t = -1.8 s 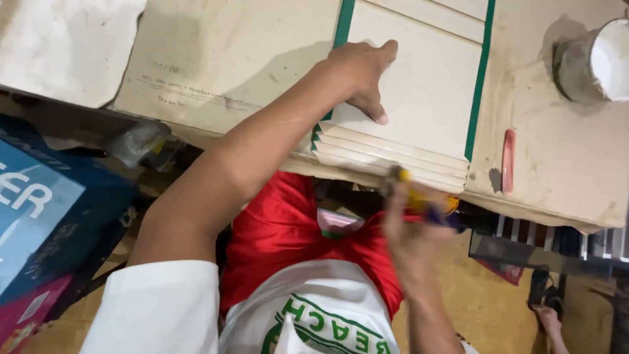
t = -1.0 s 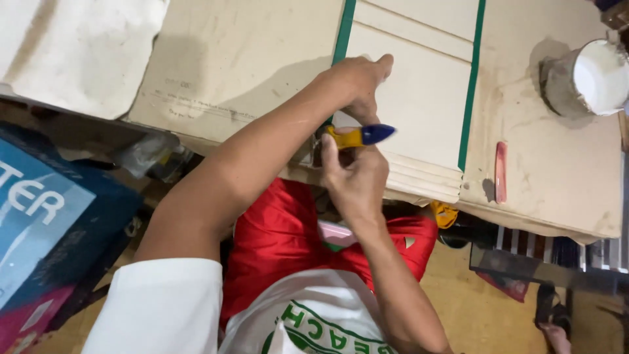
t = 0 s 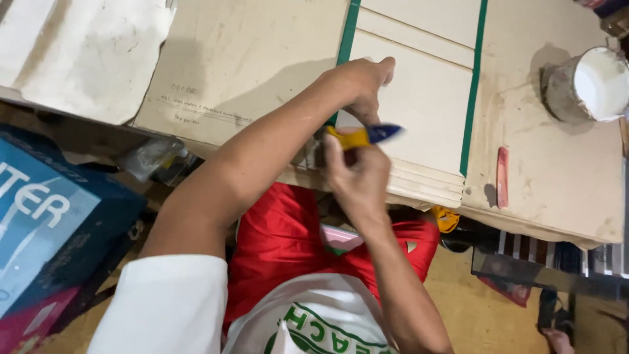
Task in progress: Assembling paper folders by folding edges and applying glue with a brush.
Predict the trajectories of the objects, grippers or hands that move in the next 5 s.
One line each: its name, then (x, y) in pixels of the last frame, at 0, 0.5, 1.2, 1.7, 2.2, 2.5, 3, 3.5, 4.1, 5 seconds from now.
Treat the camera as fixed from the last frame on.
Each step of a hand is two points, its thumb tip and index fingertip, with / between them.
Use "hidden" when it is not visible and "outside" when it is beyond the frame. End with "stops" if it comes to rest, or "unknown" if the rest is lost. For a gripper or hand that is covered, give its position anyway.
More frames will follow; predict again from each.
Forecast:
yellow and blue glue brush: (354, 137) (455, 173) (509, 219) (476, 222) (460, 182) (341, 149) outside (553, 175) stops
left hand: (373, 137)/(383, 87) (374, 136)/(382, 83) (377, 132)/(381, 79) (374, 139)/(383, 71) (377, 138)/(380, 86) (369, 135)/(381, 80) (382, 125)/(385, 85) (336, 113)/(331, 91) (330, 128)/(321, 112) (260, 214)/(262, 220)
right hand: (336, 143)/(337, 141) (428, 166)/(439, 159) (488, 213)/(489, 208) (466, 209)/(466, 217) (428, 170)/(428, 177) (342, 155)/(347, 153) outside/(625, 185) (580, 160)/(578, 145) (492, 155)/(480, 154) (383, 198)/(380, 196)

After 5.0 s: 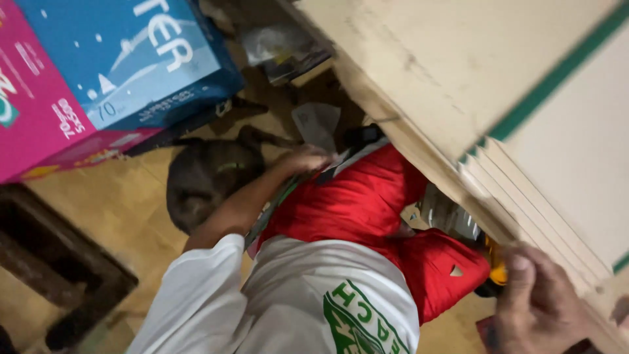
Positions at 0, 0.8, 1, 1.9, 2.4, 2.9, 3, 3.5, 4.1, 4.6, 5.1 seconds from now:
white cloth: (316, 123) hidden hidden hidden (288, 152) (438, 199) (426, 241) (467, 279) (437, 316) (374, 319) (388, 283)
left hand: (331, 157)/(328, 162) (334, 154)/(332, 139) (340, 152)/(339, 138) (317, 147)/(318, 146) (260, 103)/(280, 117) (301, 129)/(304, 123) (308, 136)/(311, 132) (435, 262)/(486, 243) (499, 339)/(541, 311) (473, 322)/(494, 324) (429, 321)/(426, 314)

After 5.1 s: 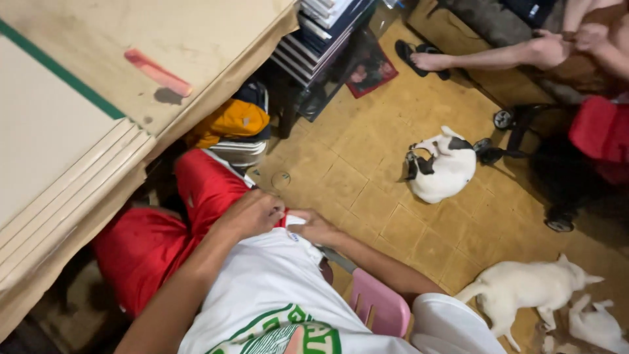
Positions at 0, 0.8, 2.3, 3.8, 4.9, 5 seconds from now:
green-edged cardboard folder: (39, 123) (39, 123) outside outside outside outside
left hand: (282, 216)/(277, 218) (256, 200)/(256, 201) outside outside outside outside
right hand: (285, 229)/(279, 217) (301, 234)/(300, 232) (141, 132)/(100, 140) (142, 125)/(125, 134) (54, 88)/(57, 87) (38, 92)/(40, 88)

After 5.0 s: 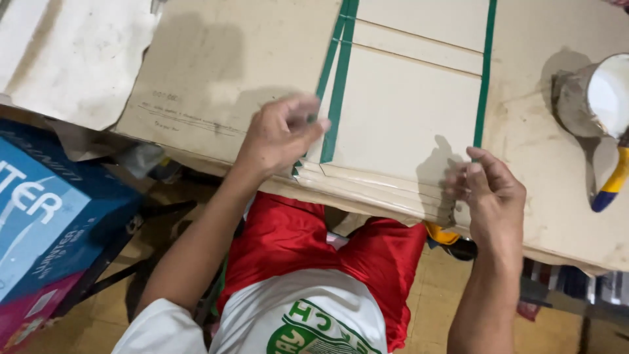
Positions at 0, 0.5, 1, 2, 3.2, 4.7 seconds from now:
green-edged cardboard folder: (411, 84) (404, 79) (378, 84) (414, 78) (412, 81) (488, 18)
left hand: (324, 124)/(323, 108) (321, 119)/(312, 86) (313, 104)/(296, 68) (322, 139)/(326, 138) (320, 151)/(316, 146) (368, 36)/outside
right hand: (476, 164)/(469, 153) (482, 160)/(493, 140) (438, 181)/(433, 175) (466, 132)/(487, 114) (476, 130)/(486, 119) (499, 101)/(521, 89)

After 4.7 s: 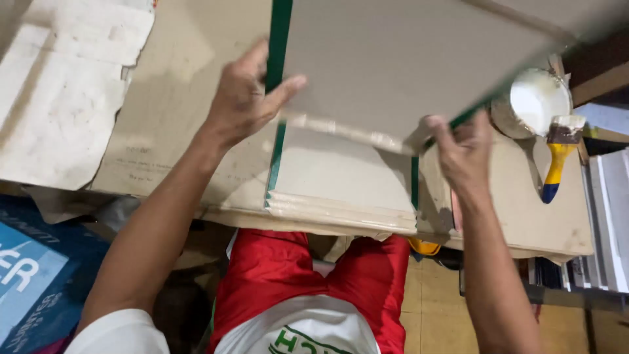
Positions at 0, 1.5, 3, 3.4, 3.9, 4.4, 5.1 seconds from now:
flat red creasing tool: (456, 210) (390, 143) (365, 134) (312, 159) (305, 143) (299, 134) (436, 149)
green-edged cardboard folder: (403, 54) (351, 79) (341, 67) (338, 72) (337, 78) (337, 76) (350, 67)
left hand: (307, 79)/(292, 51) (367, 150)/(373, 130) (312, 149)/(323, 121) (289, 147)/(299, 120) (281, 147)/(293, 121) (274, 144)/(290, 114) (279, 140)/(288, 116)
right hand: (433, 118)/(450, 105) (390, 156)/(393, 147) (364, 154)/(362, 136) (329, 169)/(328, 159) (314, 161)/(310, 141) (308, 154)/(306, 134) (432, 163)/(436, 151)

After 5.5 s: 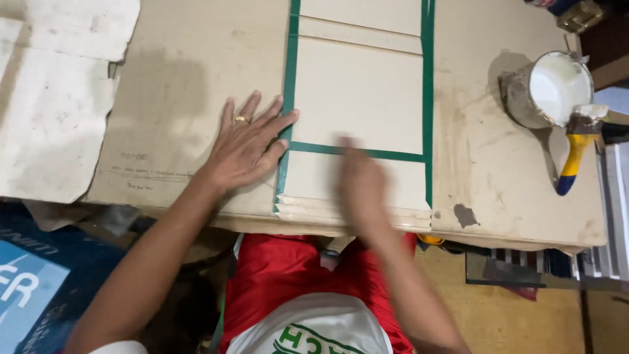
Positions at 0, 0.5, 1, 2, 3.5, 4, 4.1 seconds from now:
flat red creasing tool: (346, 144) (458, 148) (462, 155) (474, 174) stops
green-edged cardboard folder: (359, 64) (355, 69) (359, 57) (152, 140) (155, 146) stops
green-edged cardboard folder: (319, 177) (319, 177) (319, 177) (319, 177) (343, 126) stops
left hand: (286, 144)/(298, 115) (271, 133)/(286, 108) (289, 140)/(281, 115) outside/(1, 234) (279, 161)/(271, 127) stops
right hand: (354, 161)/(348, 141) (452, 159)/(451, 151) (433, 145)/(437, 136) (277, 283)/(255, 266) (421, 212)/(414, 201) (419, 215)/(415, 206) (414, 216)/(413, 207)

